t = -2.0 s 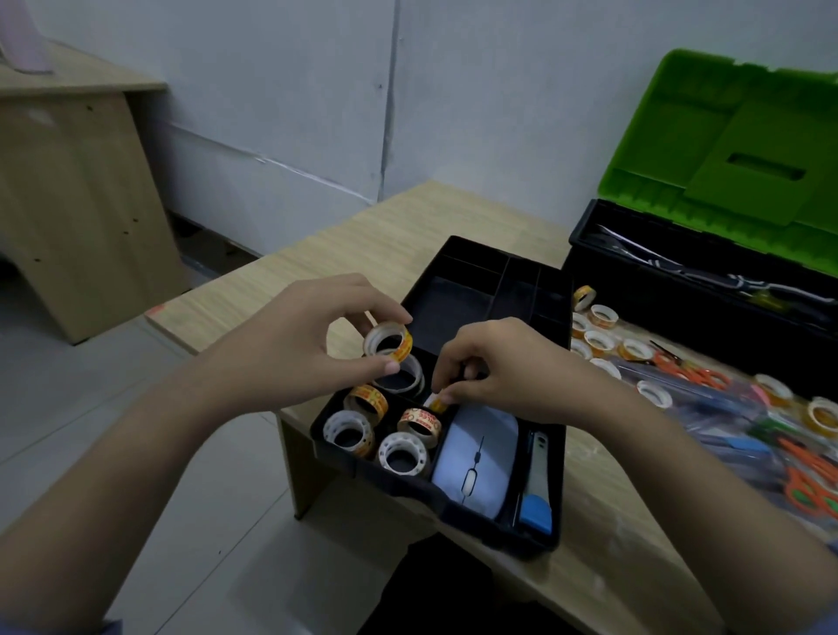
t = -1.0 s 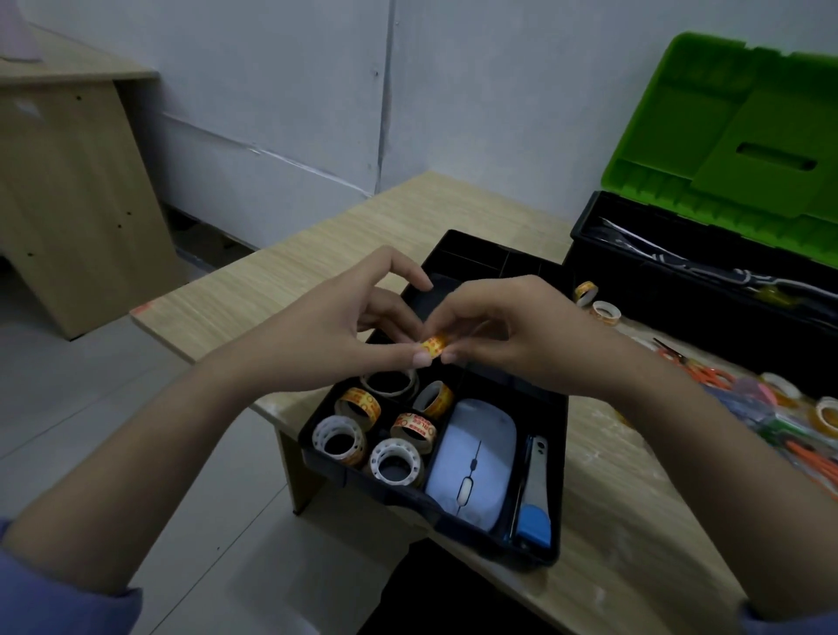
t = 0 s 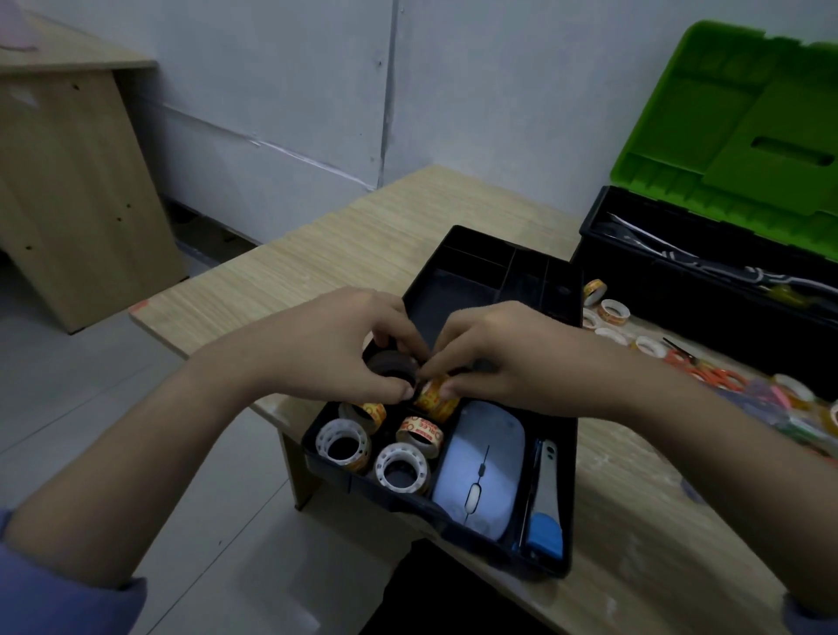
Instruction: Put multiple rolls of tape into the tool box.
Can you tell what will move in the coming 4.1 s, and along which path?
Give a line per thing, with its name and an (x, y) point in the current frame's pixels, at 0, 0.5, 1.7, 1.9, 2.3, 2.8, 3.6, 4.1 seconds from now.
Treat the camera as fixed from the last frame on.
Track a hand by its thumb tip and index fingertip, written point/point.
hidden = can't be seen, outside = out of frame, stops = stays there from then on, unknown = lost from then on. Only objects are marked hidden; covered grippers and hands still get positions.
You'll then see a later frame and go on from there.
black compartment tray: (462, 386) (462, 386) (462, 386) (462, 386) (462, 386) (462, 386) (461, 380) (405, 336)
small yellow tape roll: (431, 393) (436, 387) (439, 390) (436, 383) (429, 392) (429, 399) (363, 335) (363, 335)
left hand: (418, 394)/(438, 367) (443, 411)/(459, 372) (455, 388)/(461, 369) (439, 398)/(437, 377) (420, 377)/(431, 361) (427, 367)/(420, 378) (409, 505)/(393, 453) (260, 376)/(260, 351)
right hand: (431, 388)/(406, 368) (429, 407)/(455, 401) (421, 402)/(456, 381) (406, 408)/(441, 383) (411, 407)/(466, 386) (414, 400)/(441, 394) (557, 272)/(548, 255) (562, 263)/(550, 256)

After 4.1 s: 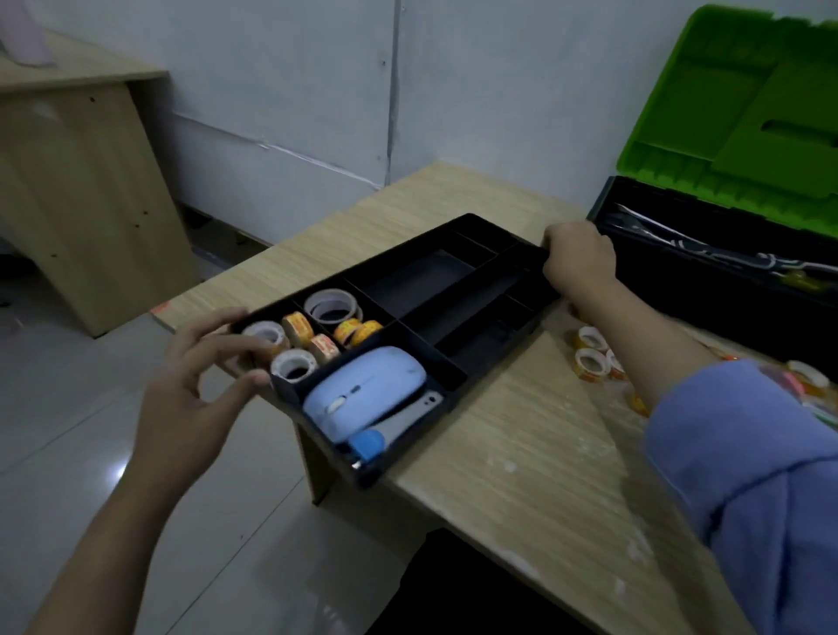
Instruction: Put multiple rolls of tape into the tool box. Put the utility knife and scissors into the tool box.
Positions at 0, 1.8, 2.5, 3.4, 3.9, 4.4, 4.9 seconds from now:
black compartment tray: (412, 330) (431, 406) (432, 392) (475, 429) (474, 420) stops
clear utility knife with green end: hidden (795, 521) (736, 481) (526, 363) (492, 376) (494, 377) (523, 399)
clear utility knife with blue slider: hidden (707, 372) (707, 372) (707, 372) (707, 372) (707, 372) (703, 345)
left hand: (275, 370)/(273, 345) (316, 292)/(338, 251) (327, 287)/(355, 253) (304, 303)/(307, 288) (316, 292)/(322, 288) (488, 320)/(494, 317) (467, 368)/(484, 369)
right hand: (568, 254)/(555, 247) (698, 588)/(714, 589) (730, 487)/(711, 454) (550, 368)/(568, 341) (541, 404)/(513, 384) (522, 398)/(511, 382) (656, 318)/(637, 317)

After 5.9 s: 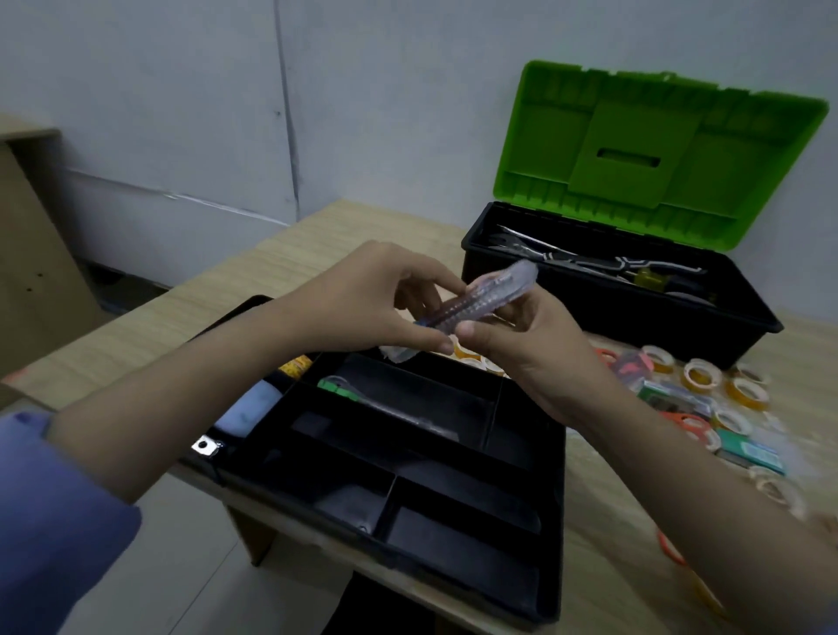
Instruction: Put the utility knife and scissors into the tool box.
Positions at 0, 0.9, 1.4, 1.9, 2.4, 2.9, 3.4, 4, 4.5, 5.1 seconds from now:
clear utility knife with blue slider: (465, 310) (403, 398) stops
clear utility knife with pink slider: (628, 369) (628, 369) (586, 387) (603, 309) (430, 355) (414, 414) (410, 416) stops
plastic-wrapped blue utility knife: (625, 430) (625, 430) (625, 430) (625, 430) (625, 430) (625, 430) (619, 429) (493, 286) (426, 347) (410, 386)
left hand: (453, 354)/(476, 296) (383, 382)/(398, 383) (393, 359)/(417, 339) (421, 345)/(447, 315) (403, 382)/(438, 348) (384, 410)/(406, 399) (382, 410)/(400, 400) (478, 326)/(485, 301) (417, 355)/(443, 338) (391, 382)/(406, 370)
right hand: (450, 333)/(466, 294) (507, 384)/(479, 363) (584, 399)/(556, 377) (595, 313)/(593, 278) (465, 365)/(471, 339) (435, 412)/(424, 407) (579, 439)/(571, 403) (467, 260)/(484, 258) (464, 348)/(472, 356) (445, 395)/(442, 390)

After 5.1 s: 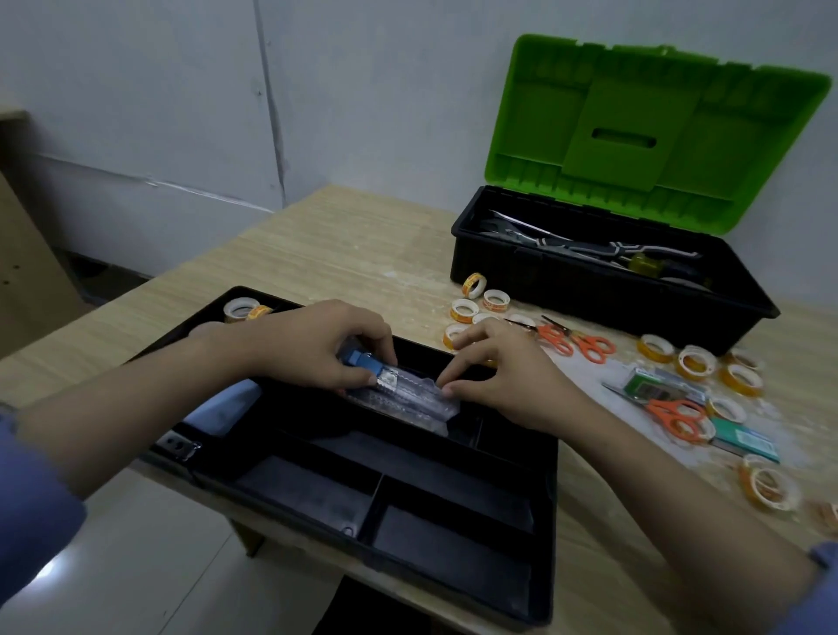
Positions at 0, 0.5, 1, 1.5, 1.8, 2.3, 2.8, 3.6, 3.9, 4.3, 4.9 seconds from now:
plastic-wrapped blue utility knife: (397, 381) (390, 380) (341, 349) stops
small orange scissors: (672, 415) (678, 417) (683, 418) (740, 445) (609, 426) (544, 445) (527, 443) (520, 446) stops
small orange scissors: (671, 517) (671, 517) (671, 517) (671, 517) (674, 515) (672, 513) (661, 437) (519, 426) (517, 420) (533, 435) (527, 436)
left hand: (379, 376)/(395, 363) (382, 369)/(392, 362) (511, 358)/(529, 350) (645, 416)/(652, 423) (551, 410)/(567, 408) (533, 421)/(544, 423) (532, 431)/(549, 406) (449, 386)/(478, 353) (450, 388)/(477, 351) (460, 392)/(472, 348) (457, 399)/(471, 353)
right hand: (435, 388)/(432, 383) (545, 345)/(537, 345) (678, 425)/(689, 417) (683, 435)/(732, 432) (666, 521)/(684, 480) (670, 526)/(673, 499) (656, 439)/(658, 422) (509, 419)/(518, 418) (509, 408)/(530, 394) (512, 405)/(517, 406) (517, 397)/(510, 408)

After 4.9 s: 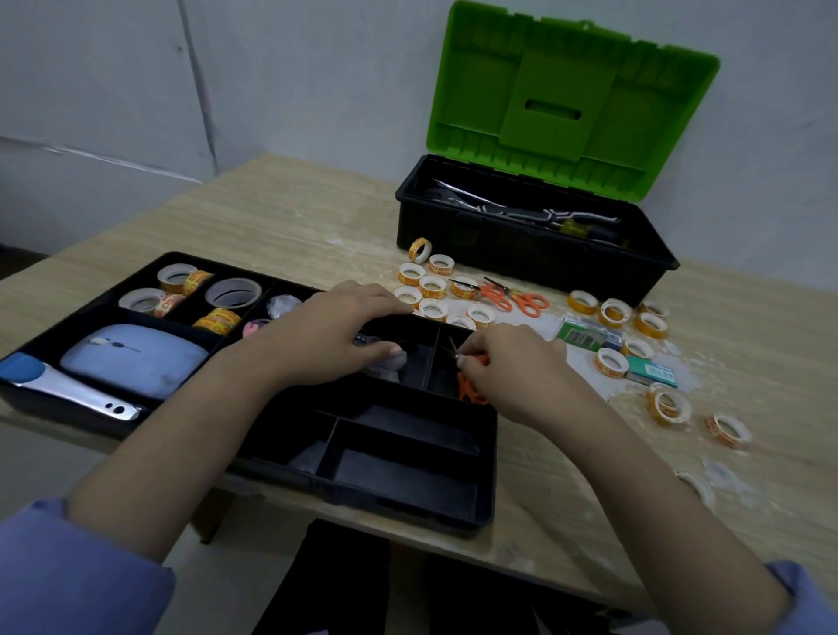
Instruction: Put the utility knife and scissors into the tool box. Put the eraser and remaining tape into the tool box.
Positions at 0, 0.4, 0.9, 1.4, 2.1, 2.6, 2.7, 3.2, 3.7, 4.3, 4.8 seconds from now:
bunch of small orange scissors: (509, 299) (509, 299) (505, 296) (501, 297) (516, 282) (498, 346) (489, 344) (483, 358) (476, 378) (483, 377) (476, 375)
green and white eraser: (581, 336) (581, 336) (581, 336) (581, 336) (581, 336) (581, 336) (581, 336) (581, 336) (581, 336) (578, 334) (550, 269)
left hand: (405, 348)/(418, 308) (401, 353)/(417, 313) (402, 348)/(416, 314) (402, 347)/(416, 312) (401, 346)/(416, 310) (401, 349)/(417, 311) (401, 349)/(417, 311) (399, 349)/(417, 318) (419, 349)/(440, 317) (464, 371)/(488, 359) (560, 281)/(554, 260)
right hand: (461, 344)/(455, 356) (445, 332)/(444, 346) (523, 313)/(526, 288) (502, 301)/(488, 292) (515, 287)/(518, 267) (489, 343)/(498, 328) (480, 339)/(488, 319) (464, 334)/(474, 341) (487, 372)/(477, 364) (582, 341)/(580, 324) (557, 287)/(556, 266)

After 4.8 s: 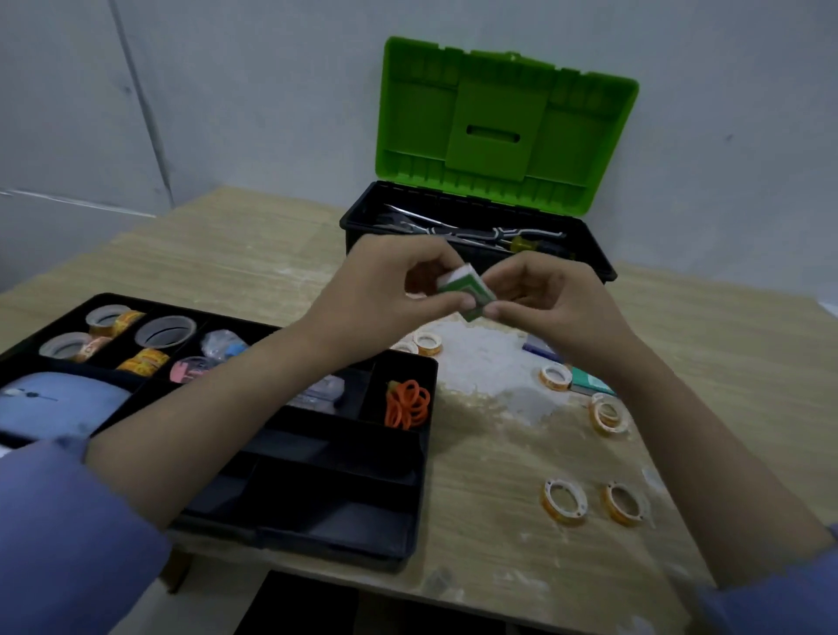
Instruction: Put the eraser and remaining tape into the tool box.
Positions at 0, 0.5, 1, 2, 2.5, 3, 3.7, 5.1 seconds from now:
green and white eraser: (466, 291) (325, 328) (296, 306) (242, 382) (269, 407) (249, 405) (316, 449) (321, 456)
blue and white eraser: (542, 348) (533, 331) (372, 344) (349, 418) (390, 444) (382, 466) stops
left hand: (476, 301)/(469, 281) (341, 337)/(360, 326) (314, 310)/(339, 297) (251, 401)/(284, 351) (281, 426)/(319, 376) (259, 423)/(296, 372) (323, 447)/(330, 453) (479, 374)/(492, 375)
right hand: (476, 308)/(476, 286) (528, 339)/(525, 317) (365, 356)/(351, 340) (341, 392)/(319, 386) (369, 423)/(343, 430) (364, 443)/(331, 448) (476, 466)/(481, 466) (589, 394)/(584, 371)

